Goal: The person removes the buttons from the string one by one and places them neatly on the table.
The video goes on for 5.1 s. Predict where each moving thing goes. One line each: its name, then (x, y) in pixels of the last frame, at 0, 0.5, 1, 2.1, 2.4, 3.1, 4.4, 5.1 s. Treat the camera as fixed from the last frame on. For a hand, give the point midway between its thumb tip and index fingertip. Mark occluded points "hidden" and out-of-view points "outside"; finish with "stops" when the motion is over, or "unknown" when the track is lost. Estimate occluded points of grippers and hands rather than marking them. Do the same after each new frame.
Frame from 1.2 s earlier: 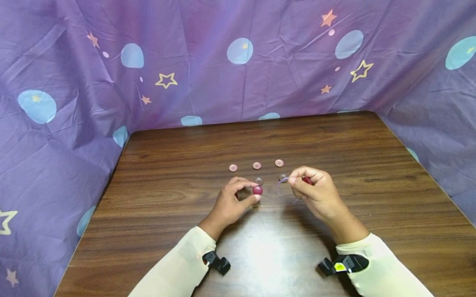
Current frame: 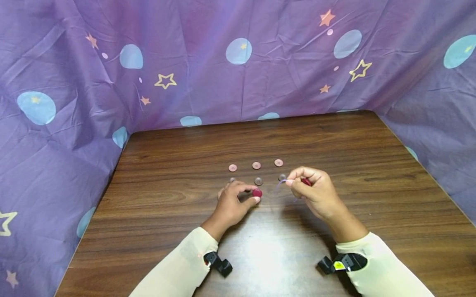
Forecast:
magenta button: (306, 181) (304, 183) (304, 183) (304, 182) (304, 182) (303, 182) (295, 184) (293, 184)
thin lilac string: (286, 181) (285, 182) (284, 182) (285, 182) (284, 182) (284, 181) (285, 183) (286, 191)

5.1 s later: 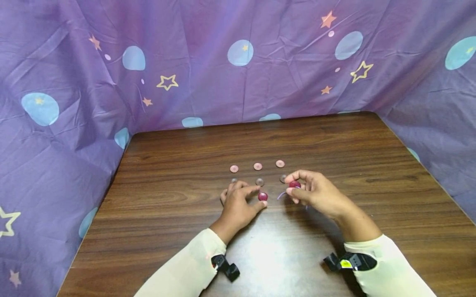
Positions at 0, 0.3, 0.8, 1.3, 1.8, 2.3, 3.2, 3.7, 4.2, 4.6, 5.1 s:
magenta button: (295, 185) (297, 181) (297, 181) (292, 183) (290, 184) (288, 185) (286, 182) (284, 183) (283, 185) (284, 188) (284, 190)
thin lilac string: (287, 192) (287, 196) (289, 199) (289, 194) (292, 188) (292, 186) (290, 182) (288, 184) (287, 185) (288, 188) (289, 189)
left hand: (270, 194) (269, 192) (270, 191) (270, 190) (273, 189) (279, 185) (289, 184) (289, 185) (291, 187) (292, 189) (290, 191)

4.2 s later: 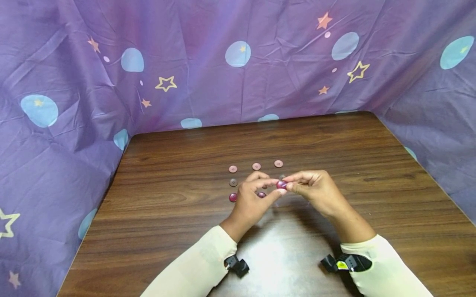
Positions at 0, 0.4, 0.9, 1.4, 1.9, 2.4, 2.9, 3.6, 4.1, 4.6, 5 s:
thin lilac string: (285, 185) (285, 188) (287, 189) (286, 188) (286, 187) (296, 185) (305, 179) (326, 165) stops

